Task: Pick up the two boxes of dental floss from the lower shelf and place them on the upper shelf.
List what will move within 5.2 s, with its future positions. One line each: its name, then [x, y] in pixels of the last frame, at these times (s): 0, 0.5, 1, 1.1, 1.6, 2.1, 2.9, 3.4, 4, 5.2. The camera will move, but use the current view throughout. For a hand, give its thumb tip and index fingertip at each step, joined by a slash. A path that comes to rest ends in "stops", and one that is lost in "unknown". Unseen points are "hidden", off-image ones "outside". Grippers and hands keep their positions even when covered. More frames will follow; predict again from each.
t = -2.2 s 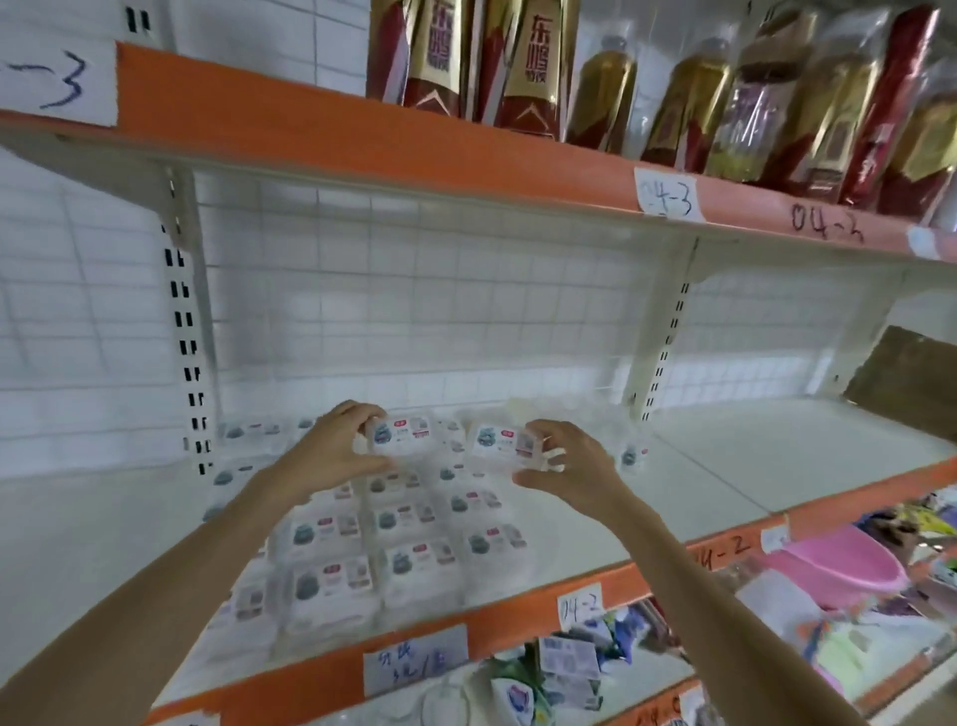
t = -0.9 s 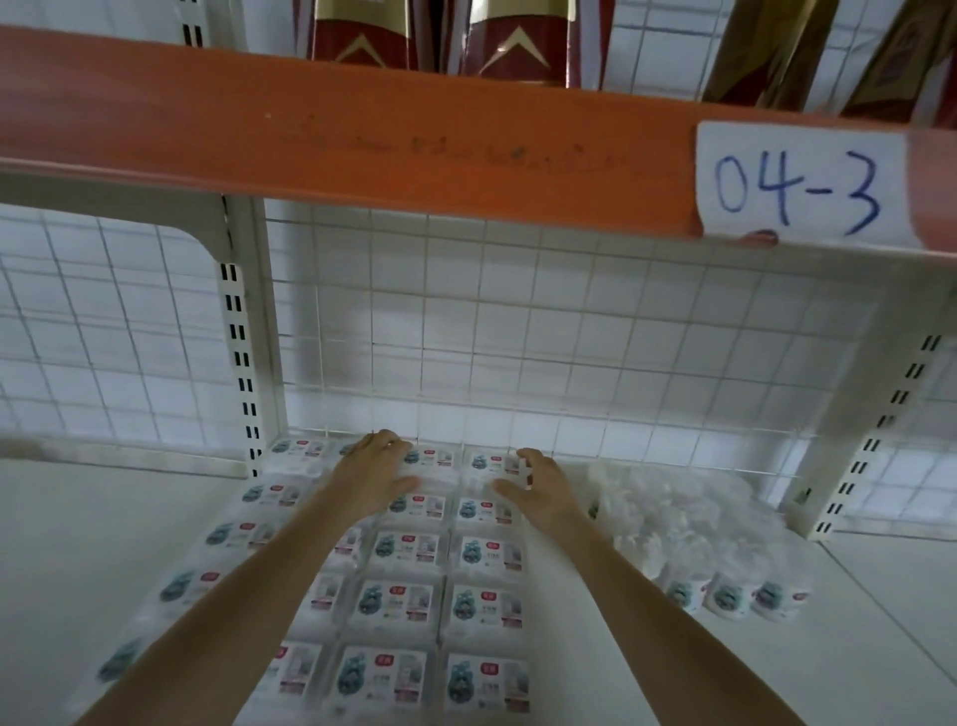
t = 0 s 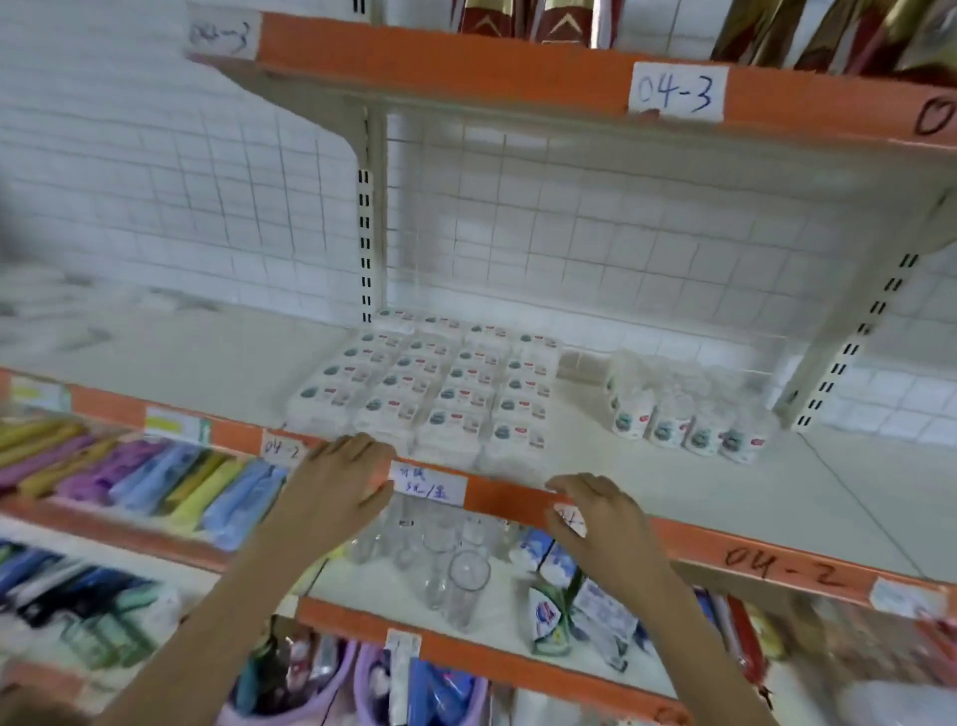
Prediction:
clear dental floss box: hidden hidden hidden hidden hidden hidden outside outside outside [41, 432]
clear dental floss box: hidden hidden hidden hidden hidden hidden [46, 304] [44, 304] [59, 270] outside
left hand: [383, 485]/[380, 473] outside outside outside outside outside outside outside outside [22, 440]/[70, 404]
right hand: [549, 516]/[543, 495] [282, 653]/[276, 609] outside outside outside outside [51, 292]/[66, 287] [24, 319]/[68, 289] [53, 285]/[74, 248] outside

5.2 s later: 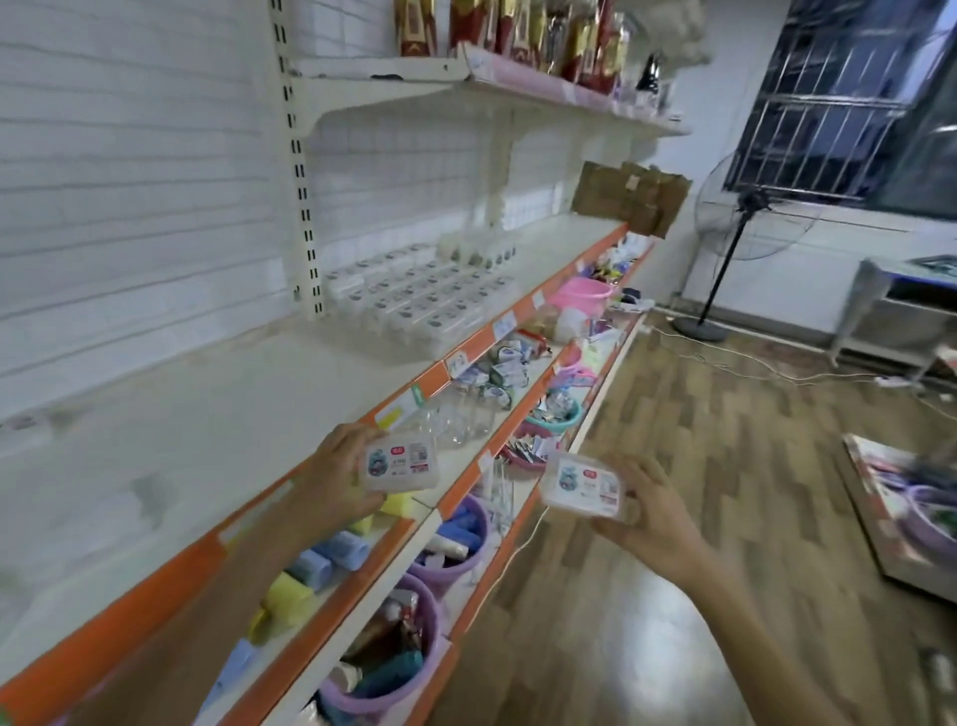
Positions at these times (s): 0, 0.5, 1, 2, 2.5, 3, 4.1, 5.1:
clear dental floss box: [398, 463] [504, 357] [498, 286] [432, 250] [432, 254] [431, 253] [512, 235] hidden
clear dental floss box: [585, 485] [641, 384] [600, 287] [456, 242] [455, 244] [453, 244] [528, 230] hidden
left hand: [378, 496]/[379, 436] [504, 381]/[485, 342] [494, 306]/[480, 270] [427, 267]/[405, 249] [419, 275]/[395, 261] [419, 275]/[396, 261] [551, 319]/[531, 322] [701, 677]/[670, 686]
right hand: [592, 528]/[597, 457] [632, 423]/[635, 373] [592, 316]/[585, 280] [456, 259]/[438, 238] [453, 260]/[434, 241] [454, 262]/[435, 246] [573, 295]/[556, 286] [575, 488]/[545, 490]

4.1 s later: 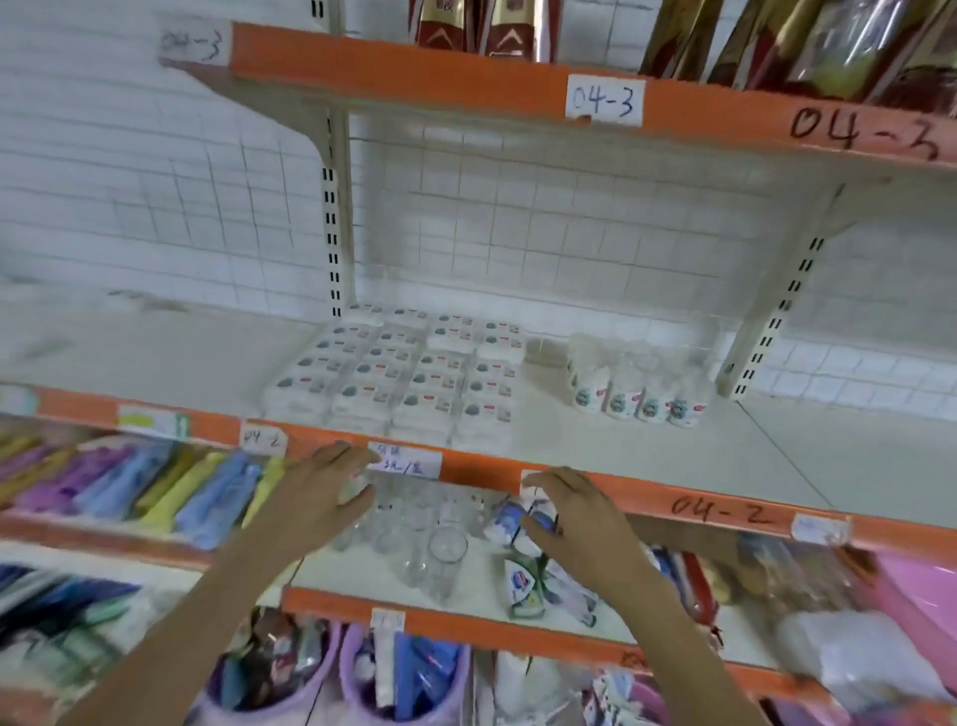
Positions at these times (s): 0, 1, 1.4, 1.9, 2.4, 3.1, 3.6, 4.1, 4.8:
clear dental floss box: hidden hidden hidden hidden [3, 281] outside outside outside [23, 289]
left hand: [371, 490]/[372, 473] outside outside outside outside outside outside outside outside
right hand: [521, 509]/[518, 472] outside outside outside [13, 295]/[10, 273] outside/[2, 283] outside outside/[15, 283] [18, 308]/[49, 274]

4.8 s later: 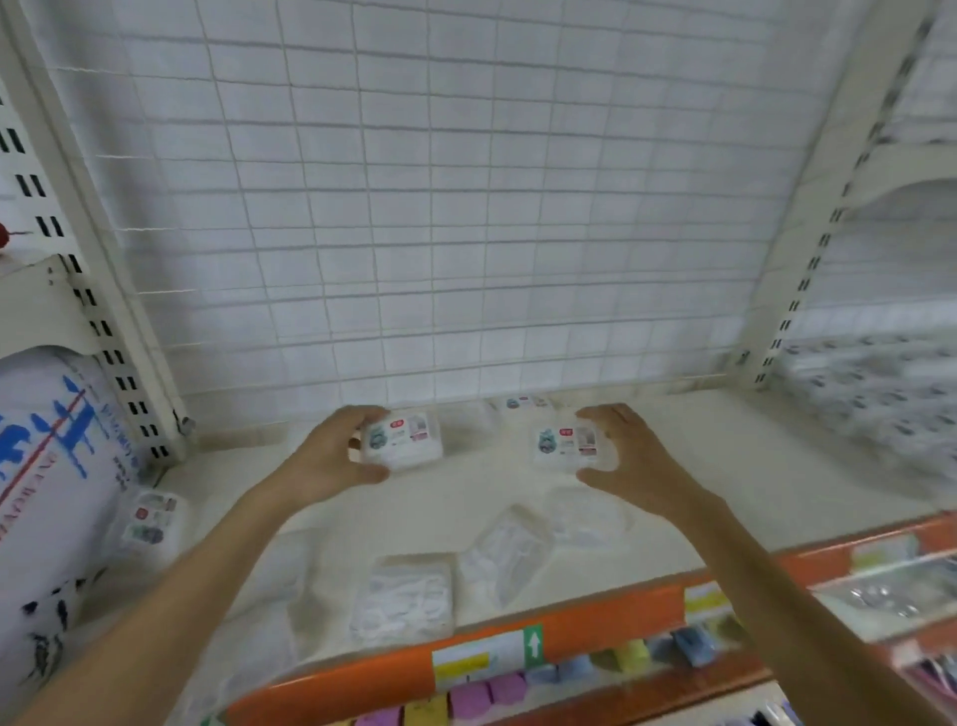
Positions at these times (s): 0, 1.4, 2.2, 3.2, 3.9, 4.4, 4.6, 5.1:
clear dental floss box: [401, 437] outside [914, 345] [852, 368] [846, 370] outside outside hidden
clear dental floss box: [570, 445] outside outside [887, 365] [896, 363] outside outside hidden
left hand: [384, 477]/[387, 417] outside [910, 364]/[885, 331] [842, 388]/[822, 362] [840, 386]/[803, 352] outside outside outside
right hand: [578, 473]/[577, 414] outside outside [902, 376]/[872, 354] [909, 374]/[883, 349] outside outside outside

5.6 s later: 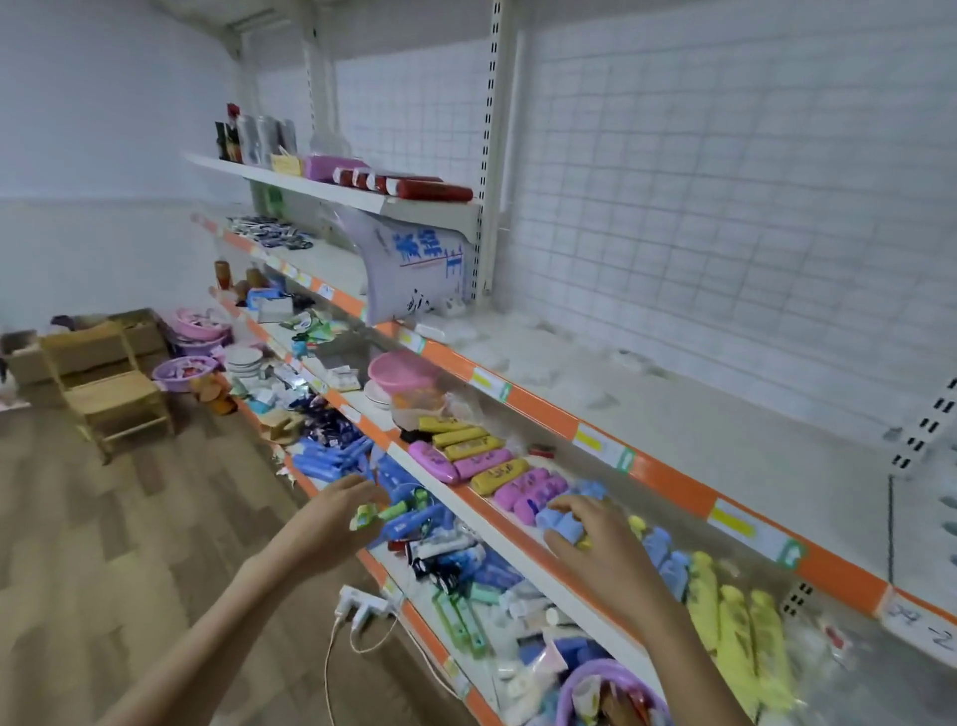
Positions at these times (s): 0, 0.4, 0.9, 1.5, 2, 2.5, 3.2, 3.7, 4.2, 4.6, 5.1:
clear dental floss box: hidden hidden hidden [459, 328] [489, 319] [494, 325] [491, 324] [493, 325] [557, 331] [694, 426] outside
clear dental floss box: hidden hidden hidden hidden [530, 331] [531, 333] [531, 337] [533, 337] [604, 358] [843, 545] outside
left hand: [382, 516]/[393, 495] [393, 418]/[401, 398] [421, 329]/[425, 308] [451, 328]/[452, 321] [484, 316]/[489, 309] [487, 330]/[492, 315] [485, 329]/[493, 313] [486, 331]/[494, 314] [543, 344]/[560, 317] [672, 439]/[711, 415] [919, 609]/outside
right hand: [545, 528]/[545, 503] [510, 418]/[511, 399] [478, 326]/[475, 313] [480, 337]/[479, 321] [531, 343]/[534, 323] [525, 341]/[542, 334] [549, 323]/[548, 345] [527, 349]/[548, 334] [604, 376]/[624, 345] [819, 583]/[891, 542] outside

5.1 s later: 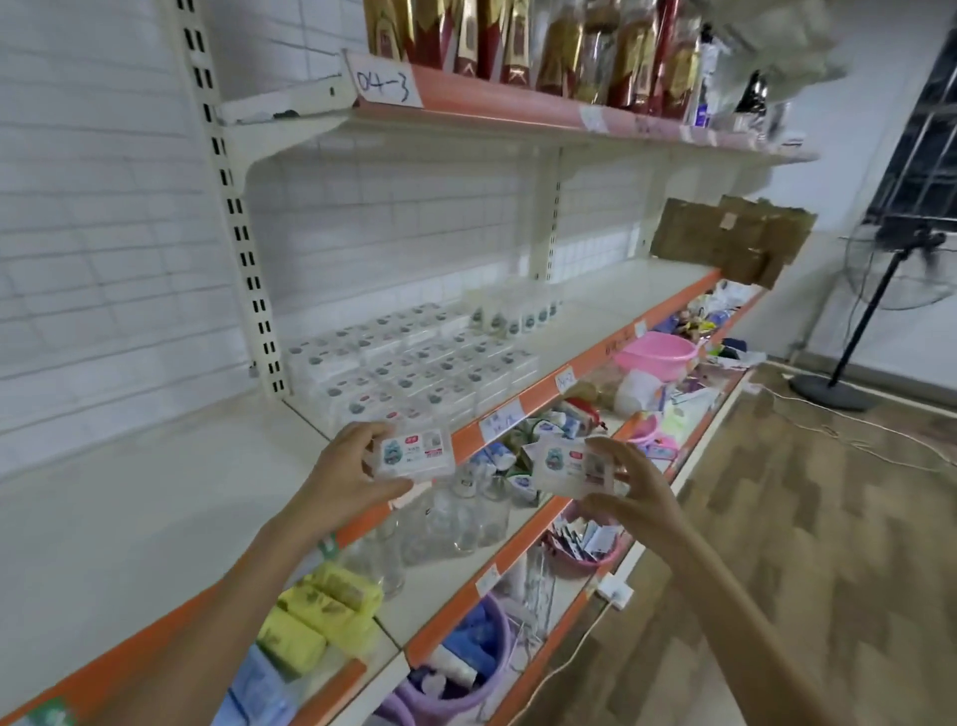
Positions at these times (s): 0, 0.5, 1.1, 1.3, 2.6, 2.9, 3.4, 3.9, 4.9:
clear dental floss box: [411, 452] [443, 343] [435, 338] [432, 342] [434, 341] [434, 342] [434, 342] hidden hidden
clear dental floss box: [573, 466] [537, 337] [469, 329] [470, 327] [465, 329] [468, 329] [468, 329] hidden hidden
left hand: [409, 484]/[398, 429] [453, 353]/[424, 327] [448, 346]/[414, 321] [443, 347]/[410, 329] [439, 347]/[409, 337] [451, 346]/[418, 328] [579, 471]/[551, 473] outside unknown
right hand: [581, 506]/[583, 445] [549, 360]/[543, 319] [481, 339]/[463, 315] [471, 336]/[457, 313] [469, 337]/[462, 321] [510, 324]/[496, 309] [627, 397]/[602, 378] [656, 563]/[613, 548] outside

